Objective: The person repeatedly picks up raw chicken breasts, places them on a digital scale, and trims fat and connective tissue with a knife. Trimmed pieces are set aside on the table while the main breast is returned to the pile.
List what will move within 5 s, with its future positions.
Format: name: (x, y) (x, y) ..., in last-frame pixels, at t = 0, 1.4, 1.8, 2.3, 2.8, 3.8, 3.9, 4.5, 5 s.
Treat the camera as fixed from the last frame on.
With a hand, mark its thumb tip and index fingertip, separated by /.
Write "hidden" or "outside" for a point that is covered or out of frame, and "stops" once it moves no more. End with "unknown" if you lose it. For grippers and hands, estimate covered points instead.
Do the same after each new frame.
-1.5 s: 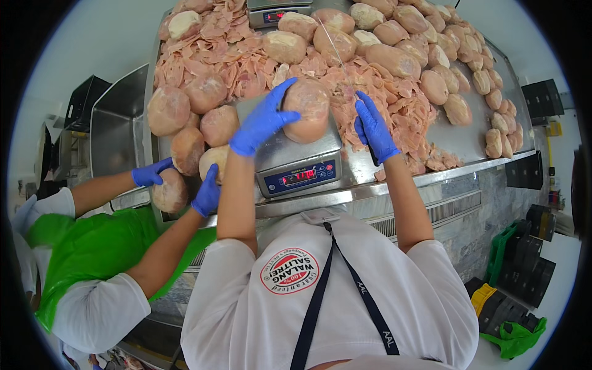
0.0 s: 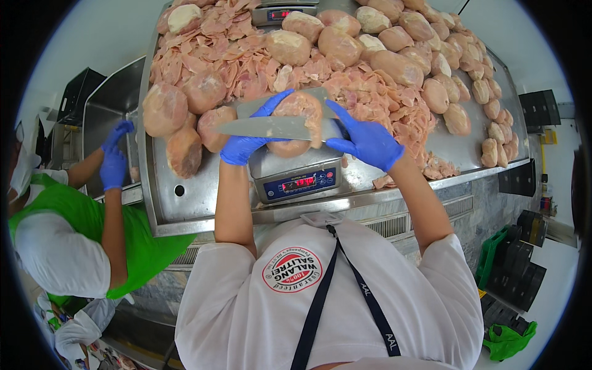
large black-handled knife: (282, 128) (280, 124) (287, 132) (281, 133) (358, 90) (334, 110) (329, 113) (268, 113) (262, 117)
rounded raw chicken breast: (295, 124) (299, 131) (303, 137) (299, 134) (300, 121) (293, 116) (292, 118) (293, 119) (289, 126)
ragged chicken trimming: (314, 128) (317, 132) (325, 134) (323, 150) (359, 107) hidden hidden hidden hidden
left hand: (292, 133)/(288, 93) (296, 131)/(291, 102) (296, 140)/(309, 106) (301, 139)/(296, 101) (304, 127)/(286, 89) (285, 129)/(275, 85) (285, 128)/(277, 86) (286, 122)/(292, 89) (287, 128)/(286, 99)
right hand: (329, 144)/(333, 103) (333, 154)/(331, 118) (340, 155)/(331, 124) (325, 164)/(328, 128) (359, 101)/(337, 97) (359, 149)/(370, 117) (358, 151)/(369, 119) (308, 135)/(313, 96) (311, 145)/(318, 106)

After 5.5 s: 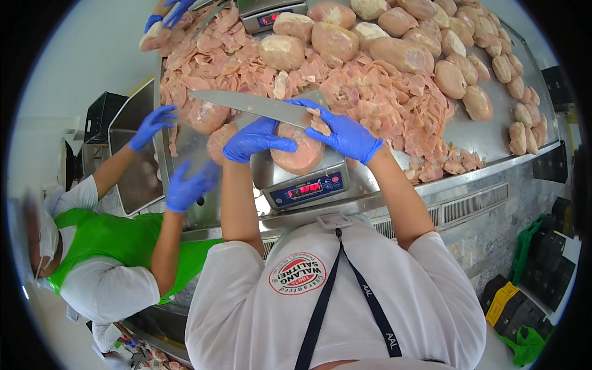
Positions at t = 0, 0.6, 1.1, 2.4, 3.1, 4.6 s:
large black-handled knife: (268, 108) (275, 107) (285, 103) (347, 106) stops
rounded raw chicken breast: (297, 146) (298, 127) (291, 127) (299, 134) (299, 134) hidden
fatty raw chicken breast: (477, 103) (477, 103) (477, 103) (477, 103) (477, 103) (362, 126)
left hand: (296, 149)/(298, 104) (304, 155)/(288, 107) (295, 145)/(274, 99) (246, 165)/(236, 144) (92, 223)/(78, 197) (351, 114)/(337, 91)
right hand: (309, 137)/(308, 101) (313, 141)/(314, 105) (315, 137)/(312, 108) (334, 105)/(337, 87) (376, 108)/(382, 91) (393, 121)/(370, 128)

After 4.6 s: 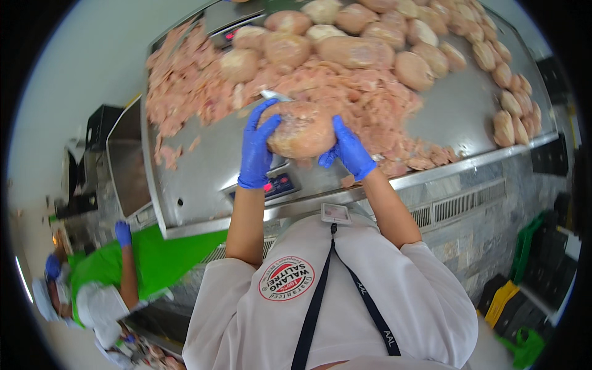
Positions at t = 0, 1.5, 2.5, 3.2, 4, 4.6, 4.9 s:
large black-handled knife: (276, 95) (231, 174) (223, 146) (259, 122) (234, 160) (229, 151) (240, 149)
fatty raw chicken breast: (299, 129) (240, 144) (240, 142) (246, 143) (258, 151) (261, 142) (260, 146)
long strip of chicken fat: hidden hidden hidden hidden hidden (267, 140) (278, 147)
left hand: (281, 119)/(273, 99) (237, 163)/(217, 127) (231, 147)/(223, 116) (242, 152)/(222, 126) (243, 164)/(244, 124) (246, 153)/(244, 114) (245, 160)/(248, 115)
right hand: (334, 120)/(316, 129) (261, 181)/(260, 138) (249, 158)/(254, 119) (286, 152)/(305, 120) (272, 168)/(264, 128) (266, 160)/(263, 116) (279, 159)/(272, 122)

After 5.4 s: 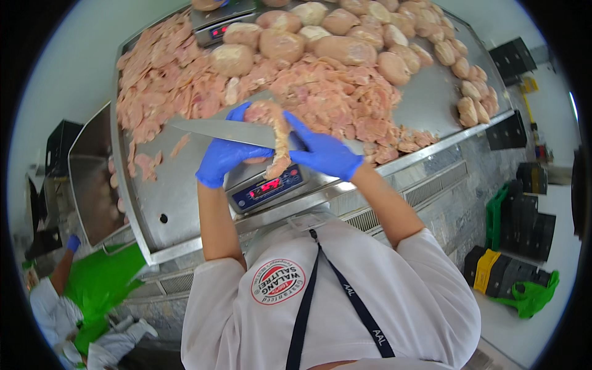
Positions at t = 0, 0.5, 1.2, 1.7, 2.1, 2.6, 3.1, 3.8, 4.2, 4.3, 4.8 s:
large black-handled knife: (245, 133) (240, 122) (240, 134) (232, 125) (227, 96) (219, 106) (232, 103) (244, 118) (233, 88) (235, 87) (241, 104)
fatty raw chicken breast: (265, 129) (258, 135) (252, 133) (251, 134) (246, 132) (245, 138) (248, 132) (262, 127) (254, 124) (250, 121) (257, 120)
long strip of chicken fat: (280, 148) (285, 131) (292, 149) (278, 144) (266, 137) (273, 136) (277, 134) (288, 139) (291, 133) (288, 132) (295, 135)
left hand: (268, 152)/(254, 107) (259, 153)/(258, 107) (253, 138)/(228, 105) (248, 139)/(236, 102) (248, 125)/(228, 89) (256, 135)/(240, 99) (262, 132)/(235, 93) (266, 152)/(255, 102) (258, 147)/(247, 96) (255, 142)/(239, 92) (266, 133)/(246, 92)
right hand: (288, 155)/(290, 113) (286, 132)/(270, 100) (287, 150)/(276, 119) (278, 142)/(268, 110) (261, 131)/(262, 97) (267, 128)/(257, 97) (273, 131)/(270, 100) (285, 138)/(274, 102) (275, 121)/(263, 97) (276, 123)/(268, 95) (284, 133)/(274, 100)

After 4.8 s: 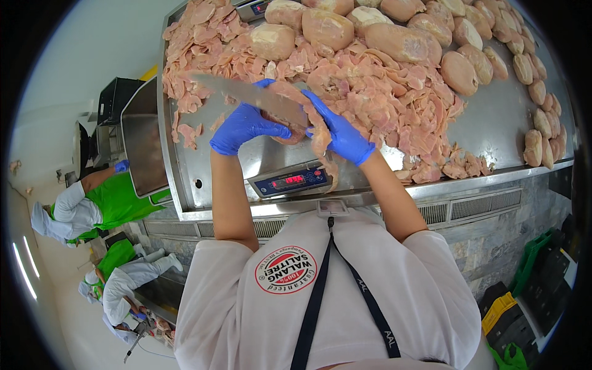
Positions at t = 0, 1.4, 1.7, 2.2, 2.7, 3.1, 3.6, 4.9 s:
large black-handled knife: (266, 99) (245, 84) (321, 57) (342, 71) (269, 129) (236, 116) (245, 116) (325, 94)
fatty raw chicken breast: (286, 115) (270, 122) (255, 135) (256, 135) (258, 133) (263, 136) (270, 135) (278, 143)
long strip of chicken fat: (321, 139) (304, 117) hidden hidden hidden hidden hidden hidden
left hand: (289, 134)/(276, 84) (278, 142)/(253, 90) (262, 151)/(222, 95) (257, 134)/(212, 106) (275, 148)/(241, 106) (275, 155)/(254, 103) (274, 166)/(264, 110) (277, 170)/(267, 109)
right hand: (308, 136)/(305, 96) (286, 113)/(281, 84) (348, 91)/(362, 55) (352, 102)/(372, 69) (301, 150)/(310, 114) (275, 135)/(275, 98) (289, 138)/(286, 104) (328, 116)/(322, 109)

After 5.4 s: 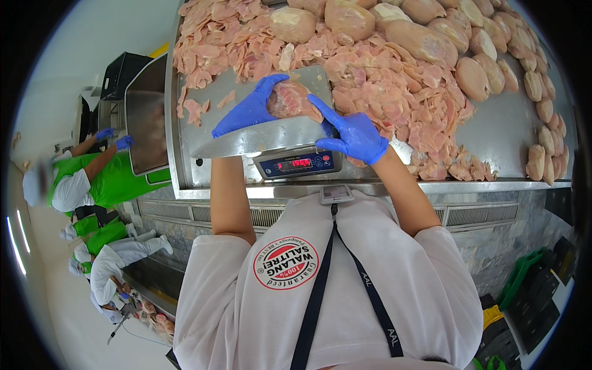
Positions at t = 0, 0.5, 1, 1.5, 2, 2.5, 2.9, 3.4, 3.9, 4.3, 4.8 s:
large black-handled knife: (280, 134) (325, 64) (307, 48) (371, 54) (375, 68) (296, 119) (267, 108) (263, 97) (263, 96) (336, 72) (367, 79)
fatty raw chicken breast: (294, 106) (285, 111) (290, 113) (268, 114) (279, 113) (293, 104) (295, 105) (302, 113) (301, 118) (298, 114) (294, 109)
left hand: (291, 124)/(287, 78) (290, 126)/(261, 88) (279, 137)/(262, 117) (259, 133)/(238, 85) (276, 136)/(271, 80) (299, 128)/(277, 84) (302, 133)/(281, 84) (297, 136)/(300, 83) (303, 126)/(284, 84) (314, 126)/(269, 92) (273, 108)/(228, 75)
right hand: (317, 145)/(313, 99) (325, 104)/(340, 78) (297, 87)/(306, 43) (377, 84)/(383, 80) (375, 108)/(391, 86) (328, 139)/(342, 103) (307, 122)/(314, 87) (312, 113)/(304, 80) (306, 112)/(298, 84) (353, 102)/(365, 72) (383, 112)/(380, 78)

